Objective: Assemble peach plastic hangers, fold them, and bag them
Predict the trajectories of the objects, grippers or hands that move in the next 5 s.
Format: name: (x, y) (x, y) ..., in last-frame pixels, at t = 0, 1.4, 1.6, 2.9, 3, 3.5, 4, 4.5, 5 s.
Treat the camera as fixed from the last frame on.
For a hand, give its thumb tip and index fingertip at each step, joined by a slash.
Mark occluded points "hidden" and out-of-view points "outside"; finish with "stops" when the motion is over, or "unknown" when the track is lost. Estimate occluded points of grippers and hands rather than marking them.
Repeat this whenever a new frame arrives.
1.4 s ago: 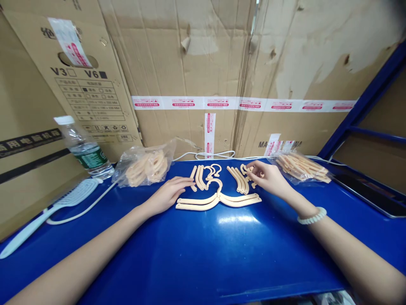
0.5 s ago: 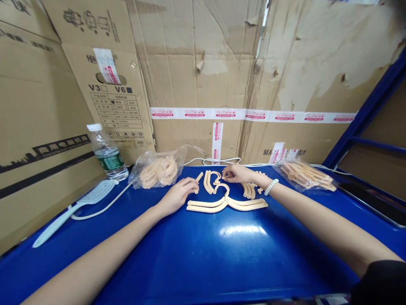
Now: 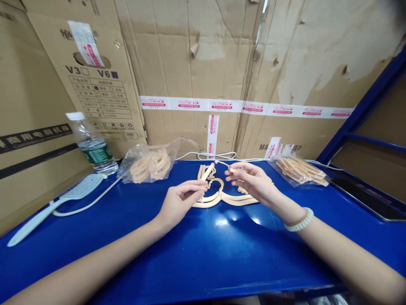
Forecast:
peach hanger arm: (206, 175) (193, 203) (194, 205) (196, 202) (197, 201) (193, 196) (191, 195) (190, 191) (195, 195)
peach hanger hook: (221, 164) (221, 182) (223, 183) (220, 185) (219, 184) (224, 182) (220, 179) (195, 185) (191, 191)
peach hanger arm: (237, 178) (237, 178) (237, 178) (237, 178) (237, 178) (235, 174) (238, 174) (228, 166) (226, 180)
left hand: (203, 191)/(205, 191) (213, 209)/(208, 213) (214, 211)/(208, 215) (218, 215)/(212, 203) (219, 216)/(212, 206) (217, 209)/(209, 204) (213, 203)/(209, 198) (212, 202)/(204, 194) (217, 208)/(206, 196)
right hand: (233, 172)/(230, 167) (219, 204)/(218, 205) (218, 205)/(220, 207) (217, 207)/(217, 212) (217, 205)/(217, 209) (239, 189)/(237, 188) (239, 173)/(237, 175) (239, 177)/(241, 167) (225, 198)/(225, 191)

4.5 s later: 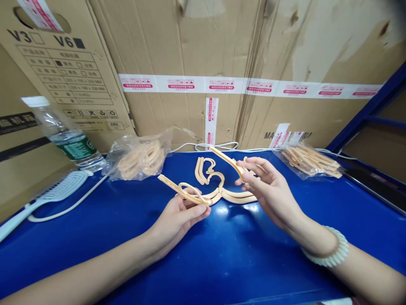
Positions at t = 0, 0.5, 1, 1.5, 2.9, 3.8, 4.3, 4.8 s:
peach hanger arm: (183, 192) (189, 198) (190, 196) (188, 198) (201, 211) (201, 209) stops
peach hanger hook: (188, 186) (181, 196) (197, 194) (202, 189) (223, 179) stops
peach hanger arm: (230, 161) (227, 178) (228, 184) (230, 188) (244, 206) stops
left hand: (210, 205)/(200, 194) (216, 213)/(203, 197) (217, 218)/(203, 205) (216, 218)/(200, 207) (192, 208)/(185, 212) (193, 204)/(185, 210) (188, 206)/(186, 203) (188, 202)/(190, 200)
right hand: (243, 174)/(245, 162) (226, 202)/(226, 191) (222, 208)/(223, 200) (221, 215)/(228, 207) (260, 207)/(262, 204) (259, 200)/(260, 199) (263, 199)/(257, 186) (263, 199)/(257, 191)

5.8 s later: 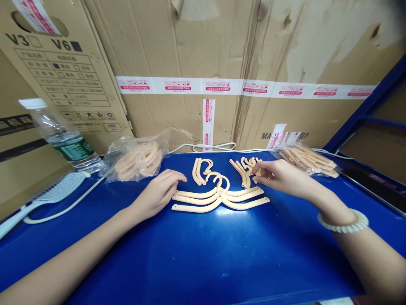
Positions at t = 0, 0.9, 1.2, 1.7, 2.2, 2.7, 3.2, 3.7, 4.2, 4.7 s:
peach hanger arm: (194, 172) (194, 172) (194, 173) (185, 176) (184, 169) (189, 186) (188, 203) (187, 210) (192, 220) (192, 217)
peach hanger hook: (209, 163) (208, 164) (207, 163) (213, 159) (227, 191) (219, 184) (232, 192) (230, 186) (225, 190) (228, 192)
left hand: (175, 182)/(186, 183) (171, 183)/(195, 173) (174, 187)/(197, 177) (181, 182)/(192, 184) (185, 179)/(190, 180) (204, 204)/(193, 187) (206, 210)/(198, 208) (205, 212)/(199, 212) (208, 219)/(203, 221) (208, 219)/(205, 221)
right hand: (254, 178)/(253, 177) (219, 165)/(210, 166) (211, 167)/(206, 170) (218, 162)/(217, 161) (226, 191)/(223, 189) (225, 204)/(228, 194) (225, 204)/(226, 201) (222, 205)/(221, 204) (219, 211)/(223, 210) (217, 215)/(227, 212)

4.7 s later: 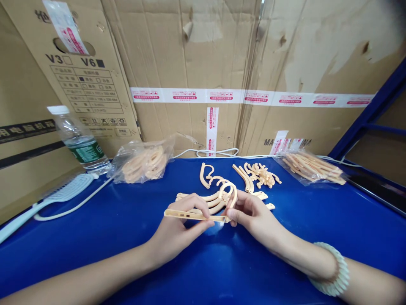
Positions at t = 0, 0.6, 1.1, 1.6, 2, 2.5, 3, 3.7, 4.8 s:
peach hanger arm: (195, 217) (195, 204) (190, 201) (189, 201) (189, 201) (189, 200) (189, 200) (190, 199) (190, 208)
peach hanger hook: (231, 190) (232, 194) (221, 184) (220, 183) (220, 183) (220, 182) (218, 183) (233, 219) (203, 210)
peach hanger arm: (244, 177) (244, 177) (240, 172) (239, 170) (240, 170) (236, 162) (248, 170) (239, 193) (231, 196)
left hand: (211, 220)/(208, 221) (213, 214)/(203, 207) (218, 217)/(205, 210) (217, 214)/(205, 208) (217, 213)/(205, 206) (216, 214)/(204, 206) (218, 214)/(205, 205) (217, 219)/(201, 209) (217, 231)/(215, 226)
right hand: (221, 215)/(230, 213) (219, 218)/(226, 216) (240, 182)/(239, 185) (242, 184)/(241, 189) (249, 163)/(246, 165) (245, 174)/(248, 166) (241, 196)/(239, 182) (223, 220)/(228, 205) (223, 216)/(218, 209)

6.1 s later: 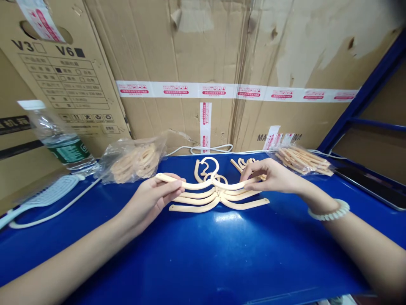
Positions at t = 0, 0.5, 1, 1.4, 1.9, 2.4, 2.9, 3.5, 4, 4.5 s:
peach hanger arm: (184, 185) (195, 217) (199, 216) (200, 214) (200, 215) (199, 213) (199, 213) (200, 211) (200, 217) (198, 222)
peach hanger hook: (213, 161) (222, 179) (224, 183) (228, 185) (228, 187) (227, 183) stops
peach hanger arm: (237, 186) (240, 211) (241, 213) (246, 213) (244, 214) (241, 210) (244, 212) (243, 209) (244, 210) (244, 212)
left hand: (186, 182)/(182, 181) (182, 217)/(179, 223) (185, 213)/(181, 220) (188, 216)/(183, 218) (192, 220)/(201, 203) (191, 214)/(197, 206) (191, 213)/(198, 205) (191, 211)/(198, 204) (190, 215)/(193, 217) (184, 197)/(188, 200)
right hand: (244, 190)/(243, 187) (253, 218)/(257, 208) (252, 213)/(256, 205) (249, 202)/(245, 189) (253, 223)/(237, 191) (253, 213)/(245, 195) (261, 210)/(249, 192) (258, 201)/(255, 192) (259, 202)/(257, 194) (259, 172)/(257, 171)

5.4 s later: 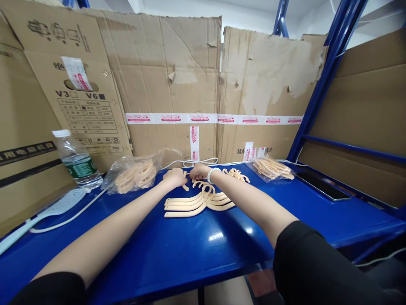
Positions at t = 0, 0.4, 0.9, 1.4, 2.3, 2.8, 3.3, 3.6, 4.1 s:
peach hanger arm: (184, 183) (180, 176) (183, 187) (180, 192) (180, 204) (182, 208) (182, 208) (181, 202) (180, 200)
peach hanger hook: (200, 159) (203, 154) (195, 175) (195, 181) (203, 179) stops
left hand: (185, 180)/(183, 176) (182, 179)/(180, 175) (185, 183)/(185, 181) (188, 195)/(182, 192) (187, 204)/(180, 205) (188, 207)/(183, 208) (189, 207)/(182, 208) (188, 202)/(180, 204) (187, 200)/(177, 198)

